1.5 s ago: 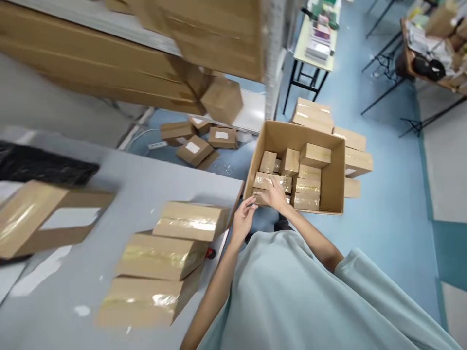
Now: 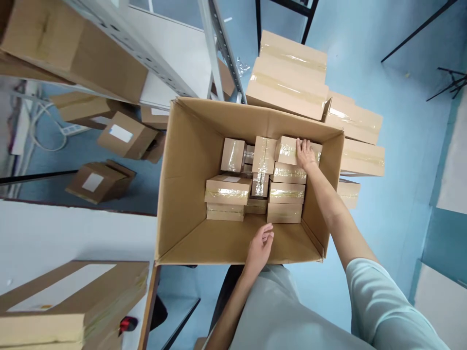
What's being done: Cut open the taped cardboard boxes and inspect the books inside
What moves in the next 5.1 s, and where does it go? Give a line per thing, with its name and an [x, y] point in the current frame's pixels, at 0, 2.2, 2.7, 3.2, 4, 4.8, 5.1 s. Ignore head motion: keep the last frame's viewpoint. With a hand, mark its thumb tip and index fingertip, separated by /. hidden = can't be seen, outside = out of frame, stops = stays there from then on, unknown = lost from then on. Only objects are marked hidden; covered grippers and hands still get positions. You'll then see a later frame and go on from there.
taped cardboard box: [73, 303] [73, 303] [93, 304] outside outside outside outside
smaller taped cardboard box: [298, 152] outside [53, 326] outside outside outside outside
left hand: [272, 231]/[272, 225] outside outside unknown
right hand: [292, 160]/[297, 141] outside unknown

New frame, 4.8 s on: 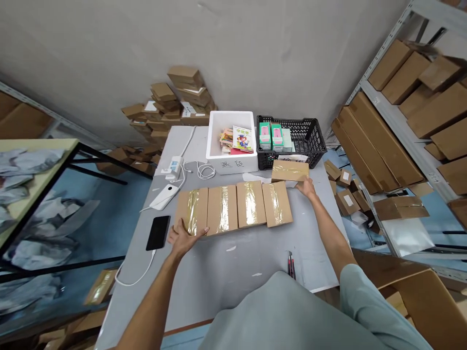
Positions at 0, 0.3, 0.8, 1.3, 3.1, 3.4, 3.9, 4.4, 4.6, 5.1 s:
taped cardboard box with white label: [287, 173] [285, 174] [286, 174] [315, 202] [320, 214] [295, 237] [243, 271] [250, 270] [251, 264] [246, 263]
taped cardboard box: [191, 211] [192, 211] [191, 210] [192, 212] [214, 192] stops
left hand: [210, 224]/[179, 220] [210, 224]/[179, 219] [209, 224]/[178, 220] [211, 225]/[181, 219] [257, 266]/[250, 252] [247, 258]/[243, 248] [218, 284]/[217, 275] [209, 288]/[221, 279] stops

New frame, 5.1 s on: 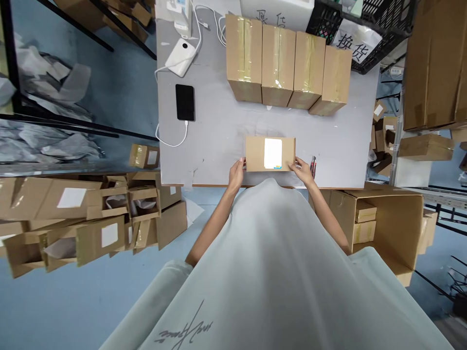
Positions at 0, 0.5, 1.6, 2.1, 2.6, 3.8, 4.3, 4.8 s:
taped cardboard box with white label: [270, 154] [270, 151] [270, 151] [270, 146] [269, 150] [266, 156] [265, 158] [280, 163]
left hand: [241, 157]/[248, 158] [236, 159]/[246, 162] [246, 159]/[248, 155] [246, 159]/[247, 152] [243, 157]/[244, 157] [234, 149]/[240, 153] [231, 150]/[237, 153] [254, 153]/[256, 162]
right hand: [289, 162]/[290, 156] [296, 165]/[293, 165] [293, 160]/[289, 158] [295, 161]/[291, 156] [292, 164]/[291, 161] [294, 160]/[289, 158] [283, 171]/[283, 163] [303, 163]/[303, 158]

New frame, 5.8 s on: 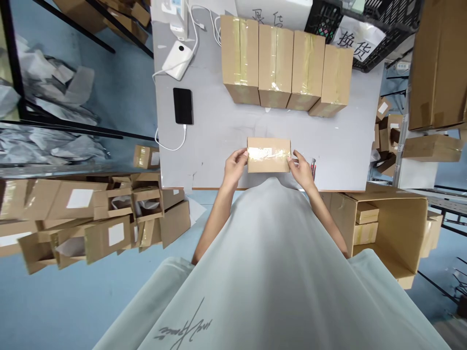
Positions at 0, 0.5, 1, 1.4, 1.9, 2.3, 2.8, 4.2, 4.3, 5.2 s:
taped cardboard box with white label: [269, 155] [284, 156] [286, 157] [291, 155] [273, 154] [265, 158] [267, 152] [272, 147] stops
left hand: [248, 152]/[248, 150] [253, 155]/[253, 157] [264, 155]/[265, 157] [266, 156]/[266, 159] [250, 154]/[250, 150] [234, 148]/[240, 152] [229, 140]/[243, 146] [245, 148]/[245, 145] [247, 151]/[246, 146] [240, 136]/[245, 137]
right hand: [286, 156]/[289, 150] [312, 155]/[314, 148] [300, 161]/[307, 149] [291, 157]/[307, 146] unknown

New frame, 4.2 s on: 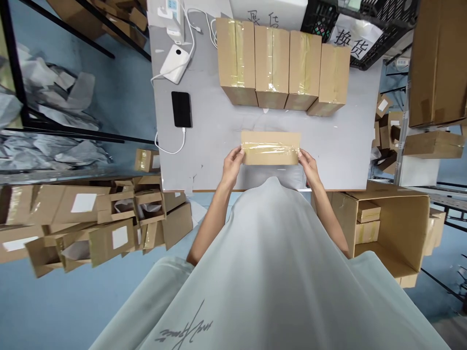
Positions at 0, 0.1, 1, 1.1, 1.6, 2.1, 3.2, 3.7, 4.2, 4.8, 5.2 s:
taped cardboard box: [237, 59] [237, 59] [237, 59] [237, 59] [237, 59] [237, 59] [242, 53] [269, 66] [279, 63] stops
taped cardboard box: [272, 65] [272, 65] [272, 65] [272, 65] [272, 65] [272, 65] [273, 63] [293, 77] [309, 70] stops
taped cardboard box: [304, 69] [304, 69] [304, 69] [304, 69] [304, 69] [304, 69] [306, 66] [327, 79] [338, 75] stops
smaller taped cardboard box: [333, 79] [333, 79] [333, 79] [333, 79] [333, 79] [333, 79] [338, 70] [361, 83] [365, 81] stops
red and black utility knife: [314, 168] [314, 168] [314, 168] [314, 168] [314, 168] [314, 168] [314, 168] [314, 168] [314, 168] [307, 165] [303, 151]
left hand: [243, 149]/[244, 146] [245, 152]/[245, 147] [239, 137]/[244, 138] [245, 145]/[244, 141] [248, 164]/[248, 157] [232, 125]/[228, 121] [233, 85]/[222, 81] [267, 88]/[254, 85] [276, 95]/[264, 89] [249, 133]/[245, 137] [246, 133]/[247, 142]
right hand: [298, 151]/[295, 147] [298, 152]/[295, 148] [300, 143]/[295, 143] [300, 148]/[298, 146] [294, 161]/[294, 159] [313, 128]/[320, 124] [328, 98]/[331, 101] unknown

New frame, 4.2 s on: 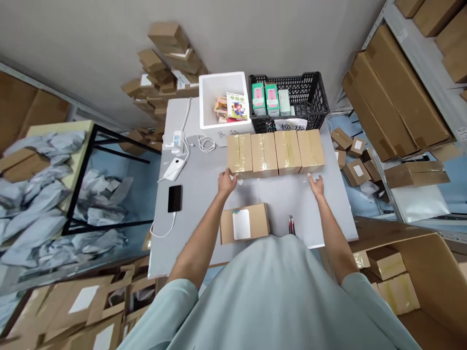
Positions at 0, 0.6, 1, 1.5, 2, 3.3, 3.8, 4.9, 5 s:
taped cardboard box with white label: [244, 223] [245, 224] [241, 229] [243, 228] [243, 231] stops
red and black utility knife: [291, 226] [281, 227] [267, 219] [271, 238] [265, 233] [222, 244] [223, 243] [247, 237] [258, 234]
left hand: [242, 175]/[234, 172] [226, 209]/[225, 211] [220, 211]/[224, 217] [217, 232]/[219, 238] [228, 241]/[228, 228] [229, 249]/[232, 231] stops
right hand: [307, 176]/[313, 175] [282, 220]/[284, 221] [268, 205]/[269, 211] [274, 226]/[280, 227] [265, 228]/[274, 224] [232, 243]/[233, 238] [232, 242]/[232, 237] [250, 237]/[250, 236] [259, 234]/[259, 233]

